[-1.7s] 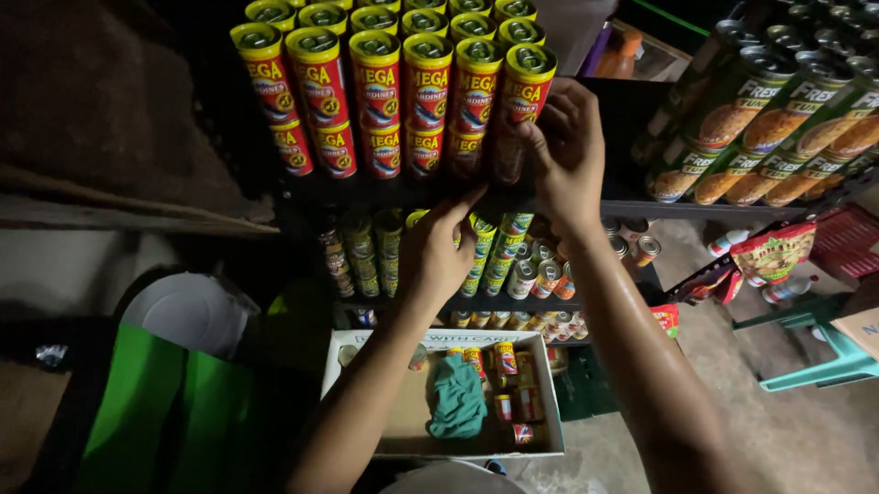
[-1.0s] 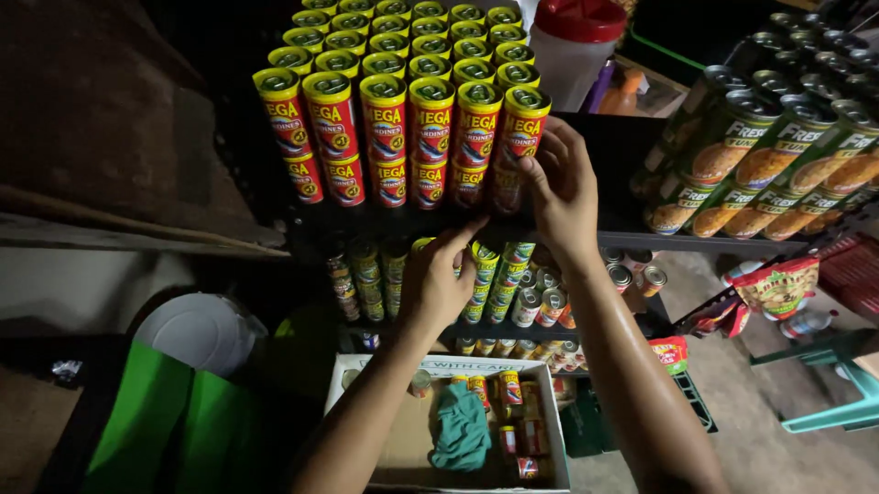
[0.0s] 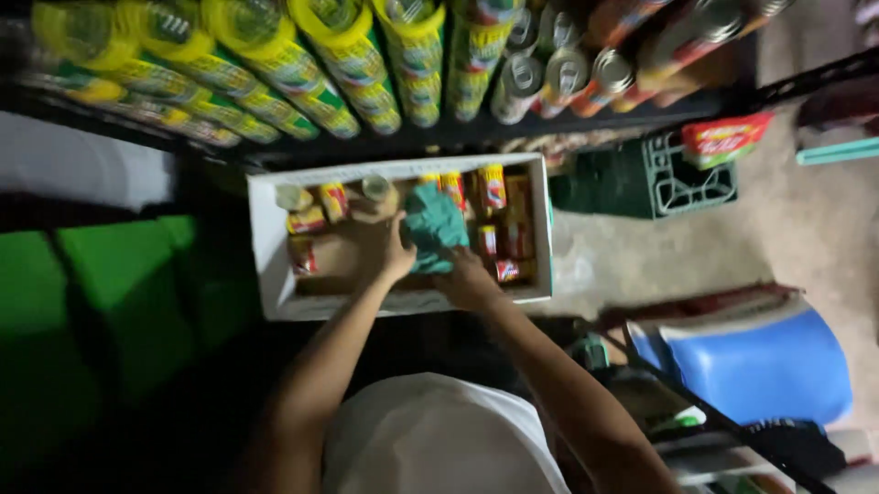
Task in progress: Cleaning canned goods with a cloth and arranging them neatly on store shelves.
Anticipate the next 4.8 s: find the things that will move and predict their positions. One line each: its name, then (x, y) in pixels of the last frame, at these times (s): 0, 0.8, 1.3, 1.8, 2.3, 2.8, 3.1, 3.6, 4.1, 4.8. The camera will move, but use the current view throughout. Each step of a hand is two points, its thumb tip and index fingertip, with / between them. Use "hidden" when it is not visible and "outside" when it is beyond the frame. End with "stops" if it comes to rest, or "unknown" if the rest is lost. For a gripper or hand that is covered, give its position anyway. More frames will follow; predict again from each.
teal cloth: (434, 228) (472, 237) (498, 240) (500, 256) (526, 251) (547, 258) (546, 249) (535, 262) (509, 275) (515, 265)
red and yellow sardine can: (430, 181) (405, 184) (482, 211) (532, 233) (521, 258) (539, 271) (542, 254) (550, 265) (539, 243) (544, 273)
left hand: (413, 240)/(406, 210) (417, 194)/(403, 188) (462, 197)/(471, 202) (493, 188)/(500, 191) (511, 195)/(506, 190) (522, 193)/(528, 204) (514, 190)/(526, 198) (532, 184)/(541, 194) (510, 197)/(525, 209) (482, 173)/(516, 186)
right hand: (442, 276)/(446, 249) (464, 248)/(465, 220) (502, 213)/(512, 205) (504, 232)/(529, 215) (522, 230)/(570, 206) (579, 232)/(606, 221) (552, 225)/(589, 212) (566, 226)/(597, 218) (511, 257)/(547, 236) (522, 238)/(557, 219)

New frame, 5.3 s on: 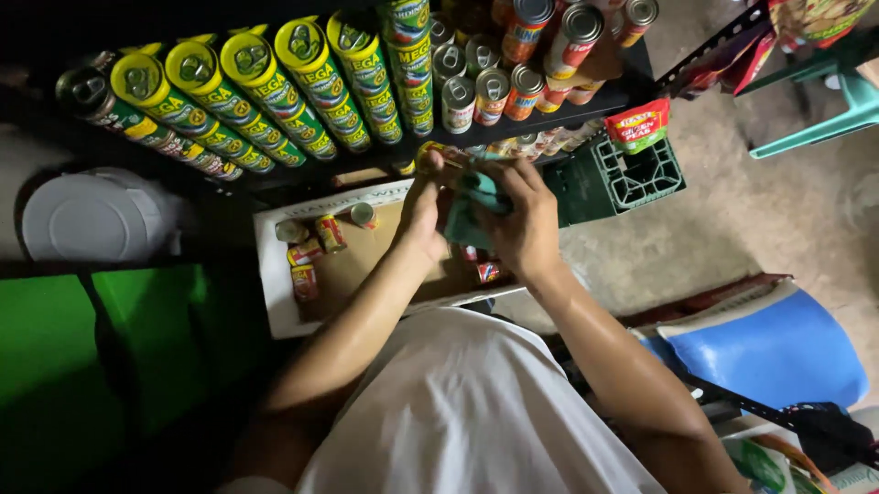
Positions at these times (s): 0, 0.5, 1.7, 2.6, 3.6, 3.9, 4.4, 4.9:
teal cloth: (474, 210) (464, 210) (486, 192) (490, 192) (401, 273) stops
red and yellow sardine can: (438, 165) (438, 160) (466, 169) (458, 183) (393, 174) (448, 149) outside outside
left hand: (431, 147)/(452, 155) (430, 147)/(445, 142) (462, 194)/(488, 134) (462, 183)/(489, 137) (373, 165)/(377, 149) (433, 143)/(431, 116) outside outside
right hand: (470, 204)/(473, 175) (478, 209)/(461, 183) (485, 193)/(477, 168) (499, 208)/(481, 173) (424, 212)/(427, 183) (440, 188)/(461, 134) outside outside

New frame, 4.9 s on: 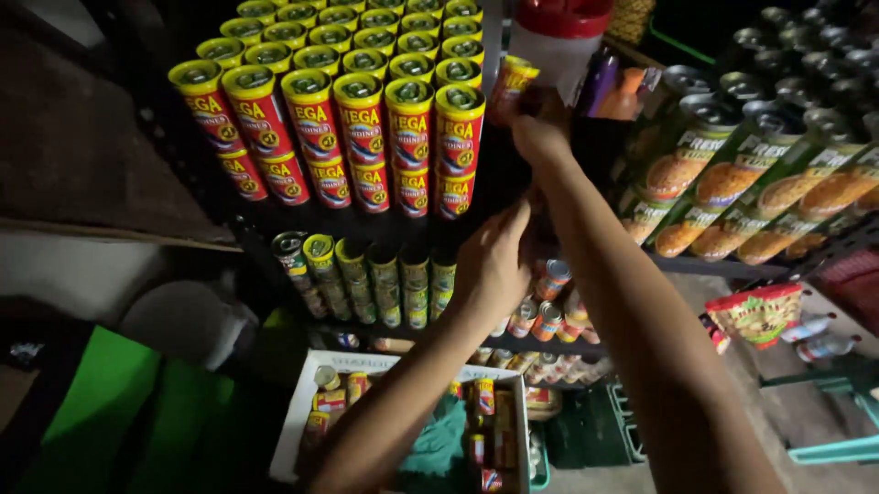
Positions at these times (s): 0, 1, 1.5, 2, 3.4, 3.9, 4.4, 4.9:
teal cloth: (437, 446) (437, 446) (437, 446) (437, 446) (505, 371) (513, 377) (496, 403) (496, 410)
red and yellow sardine can: (455, 390) (455, 390) (455, 390) (455, 390) (494, 402) (497, 395) (504, 388) (501, 381)
left hand: (525, 257)/(533, 201) (553, 269)/(535, 231) (522, 335)/(535, 314) (455, 414)/(449, 402) (482, 381)/(491, 385) (500, 390)/(496, 395) (483, 385)/(490, 388) (489, 362)/(491, 362)
right hand: (510, 103)/(528, 95) (514, 133)/(511, 114) (561, 337)/(560, 316) (472, 483)/(461, 480) (494, 384)/(515, 375) (506, 385)/(524, 375) (483, 407)/(503, 398) (482, 420)/(501, 407)

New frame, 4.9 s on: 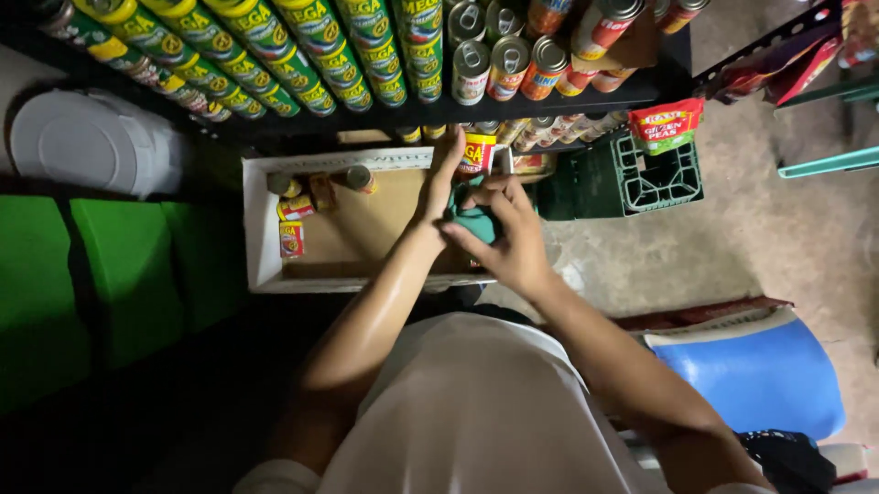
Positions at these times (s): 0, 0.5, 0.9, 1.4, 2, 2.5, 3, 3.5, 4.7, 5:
teal cloth: (474, 217) (476, 217) (471, 221) (463, 222) (495, 201) (507, 195) (495, 216) (504, 210) (493, 209) (491, 200)
red and yellow sardine can: (475, 155) (475, 164) (471, 167) (467, 160) (469, 205) (475, 200) (466, 169) (464, 166) (477, 180) (468, 180)
left hand: (460, 132)/(462, 128) (459, 141)/(454, 134) (445, 143)/(455, 140) (450, 151)/(455, 150) (454, 180)/(470, 177) (462, 177)/(481, 179) (456, 160)/(476, 163) (467, 161)/(469, 162) (463, 182)/(491, 151) (464, 181)/(485, 157)
right hand: (452, 213)/(476, 194) (451, 213)/(477, 190) (449, 209)/(477, 188) (441, 215)/(464, 193) (467, 186)/(493, 169) (481, 182)/(506, 160) (482, 215)/(501, 190) (487, 205)/(500, 186) (473, 216)/(482, 198) (480, 190)/(487, 173)

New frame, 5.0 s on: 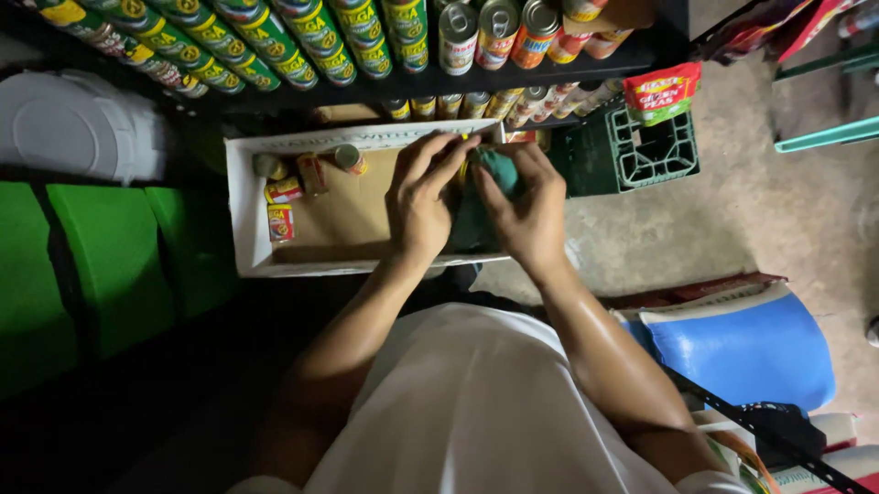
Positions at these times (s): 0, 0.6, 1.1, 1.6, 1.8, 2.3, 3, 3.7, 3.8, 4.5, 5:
teal cloth: (488, 185) (480, 178) (414, 223) (414, 223) (414, 223) (414, 223) (414, 223) (414, 223) (414, 223) (415, 206) (410, 227)
red and yellow sardine can: (464, 165) (451, 150) (396, 155) (470, 134) (566, 12) hidden outside hidden hidden hidden hidden
red and yellow sardine can: (350, 159) (350, 159) (350, 159) (350, 159) (350, 159) (350, 159) (350, 159) (350, 159) (350, 159) (350, 159) (335, 172)
left hand: (459, 165)/(482, 139) (442, 168)/(454, 127) (430, 164)/(373, 128) (463, 149)/(444, 125) (481, 69)/(464, 28) (466, 14)/outside outside (376, 160)/(378, 121) (356, 196)/(352, 163) (334, 189)/(337, 146) (356, 182)/(337, 159)
right hand: (476, 174)/(484, 157) (470, 179)/(481, 166) (443, 202)/(451, 175) (465, 179)/(483, 122) (525, 96)/(579, 7) unknown

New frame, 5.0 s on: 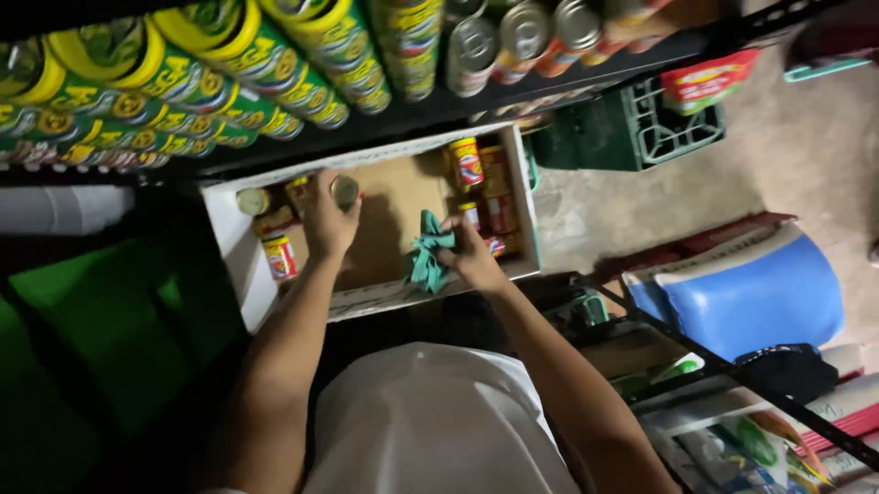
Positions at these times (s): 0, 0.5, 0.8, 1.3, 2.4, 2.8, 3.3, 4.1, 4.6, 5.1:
teal cloth: (430, 254) (518, 233) (494, 265) (425, 268) (440, 291) (467, 304) (490, 266) (500, 289) (531, 276) (567, 278)
red and yellow sardine can: (343, 193) (456, 232) (467, 195) (413, 221) (449, 192) (460, 210) (465, 245) (454, 223) (475, 211) (490, 227)
left hand: (367, 203)/(345, 180) (447, 215)/(442, 210) (450, 213)/(467, 206) (413, 214)/(436, 219) (428, 195)/(452, 196) (440, 200)/(470, 202) (449, 217)/(478, 210) (471, 233)/(476, 224) (487, 221)/(487, 209) (496, 254)/(486, 229)
right hand: (437, 262)/(447, 231) (539, 227)/(539, 191) (470, 279)/(472, 261) (423, 278)/(436, 254) (448, 310)/(470, 306) (475, 306)/(479, 281) (498, 289)/(494, 269) (528, 309)/(516, 269) (536, 272)/(532, 248) (595, 270)/(600, 240)

